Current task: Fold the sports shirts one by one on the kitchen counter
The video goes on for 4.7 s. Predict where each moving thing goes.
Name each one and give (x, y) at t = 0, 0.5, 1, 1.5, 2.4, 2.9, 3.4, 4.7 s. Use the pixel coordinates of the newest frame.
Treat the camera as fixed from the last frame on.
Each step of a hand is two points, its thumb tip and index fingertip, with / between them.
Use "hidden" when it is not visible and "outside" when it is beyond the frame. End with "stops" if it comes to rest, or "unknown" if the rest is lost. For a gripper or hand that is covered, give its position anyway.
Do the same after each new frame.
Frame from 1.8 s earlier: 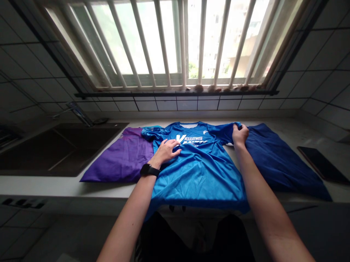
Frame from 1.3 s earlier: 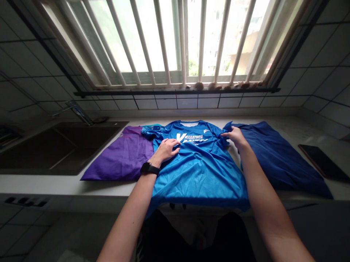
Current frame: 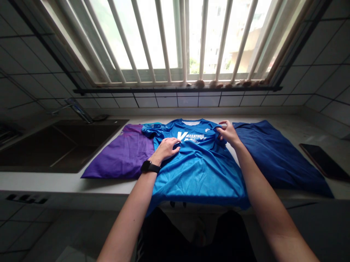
left hand: (179, 148)/(182, 144) (179, 148)/(183, 146) (180, 147)/(182, 141) (183, 150)/(180, 141) (182, 149)/(178, 140) (182, 149)/(178, 139) (182, 149)/(178, 139) (149, 125)/(146, 122)
right hand: (214, 130)/(215, 125) (209, 143)/(206, 137) (207, 141)/(205, 135) (206, 135)/(205, 128) (205, 161)/(203, 151) (222, 148)/(224, 143) (212, 147)/(214, 144) (195, 141)/(192, 139)

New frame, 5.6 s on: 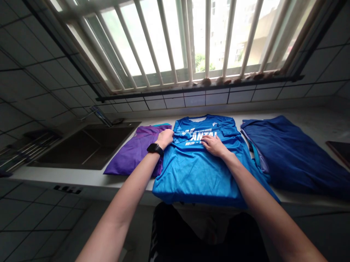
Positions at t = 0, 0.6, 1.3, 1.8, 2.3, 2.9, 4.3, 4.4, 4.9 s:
bright blue marathon shirt: (203, 157) (203, 157) (203, 157) (204, 159) (204, 159) (203, 158) (207, 163) (206, 163) (205, 171)
left hand: (172, 137)/(174, 138) (176, 132)/(178, 130) (180, 128)/(179, 126) (179, 125)/(176, 126) (178, 122)/(174, 124) (177, 123)/(174, 116) unknown
right hand: (202, 142)/(199, 141) (202, 141)/(199, 142) (221, 130)/(222, 131) (224, 126)/(229, 123) unknown

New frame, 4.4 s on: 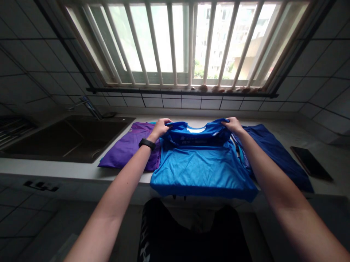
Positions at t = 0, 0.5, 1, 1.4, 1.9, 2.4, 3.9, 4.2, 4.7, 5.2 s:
bright blue marathon shirt: (200, 160) (200, 166) (200, 171) (201, 172) (201, 170) (200, 162) (199, 161) (199, 160) (200, 163) (199, 164)
left hand: (172, 128)/(173, 126) (154, 175)/(162, 174) (150, 188)/(155, 193) (152, 196)/(157, 200) (166, 148)/(167, 145) (170, 134)/(169, 133) (154, 179)/(159, 183) (159, 185)/(172, 182) (156, 178)/(166, 179) (150, 183)/(157, 179)
right hand: (220, 124)/(222, 125) (238, 176)/(235, 175) (246, 199)/(246, 207) (252, 208)/(248, 214) (229, 155)/(222, 147) (223, 135)/(221, 135) (242, 174)/(236, 173) (241, 180)/(229, 175) (244, 189)/(233, 183) (221, 193)/(217, 191)

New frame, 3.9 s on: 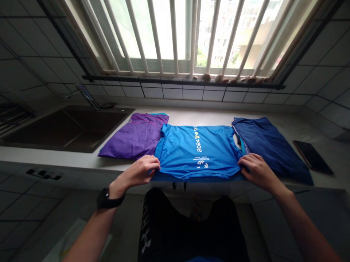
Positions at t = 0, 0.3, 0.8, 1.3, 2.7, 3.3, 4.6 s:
bright blue marathon shirt: (200, 153) (200, 152) (201, 154) (199, 155) (187, 156) (182, 149) (200, 144)
left hand: (155, 169)/(159, 173) (159, 175)/(172, 172) (157, 168)/(166, 170) (151, 173)/(158, 169) (146, 151)/(142, 142) (147, 123)/(142, 116) (179, 120)/(177, 112)
right hand: (243, 166)/(237, 165) (241, 172)/(229, 166) (244, 181)/(233, 174) (221, 184)/(217, 182) (175, 128)/(173, 126) (187, 115)/(189, 110) (215, 113)/(215, 112)

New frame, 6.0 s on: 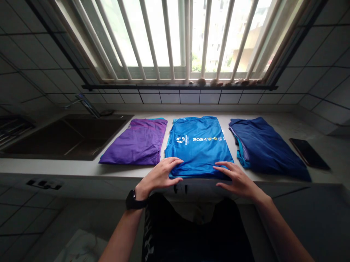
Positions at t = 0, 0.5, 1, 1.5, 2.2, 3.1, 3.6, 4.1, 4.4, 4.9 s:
bright blue marathon shirt: (199, 147) (202, 157) (196, 152) (196, 151) (200, 152) (198, 160) (181, 157) (141, 144) (140, 143) (135, 140)
left hand: (180, 177)/(184, 165) (162, 177)/(173, 174) (179, 149)/(180, 140) (194, 169)/(197, 157) (189, 150)/(187, 141) (174, 162)/(170, 161) (154, 142)/(146, 139) (127, 138)/(122, 139) (121, 146)/(120, 141) (156, 146)/(156, 139)
right hand: (219, 180)/(212, 170) (242, 183)/(231, 178) (212, 150)/(211, 139) (209, 164)/(208, 153) (214, 147)/(221, 139) (196, 146)/(200, 144) (185, 139)/(183, 134) (156, 135)/(156, 133) (159, 141)/(159, 134) (158, 146)/(153, 142)

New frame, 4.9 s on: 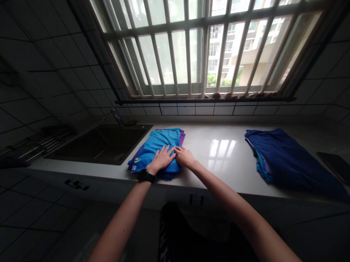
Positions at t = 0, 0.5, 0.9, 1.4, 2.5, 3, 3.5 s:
left hand: (174, 153)/(174, 147) (183, 152)/(184, 144) (206, 144)/(209, 141) (206, 146)/(208, 144) stops
right hand: (177, 154)/(172, 150) (215, 145)/(209, 144) (215, 146)/(210, 146) (229, 140)/(229, 136) (261, 147)/(263, 147) (277, 143)/(273, 134) (267, 140)/(272, 140)

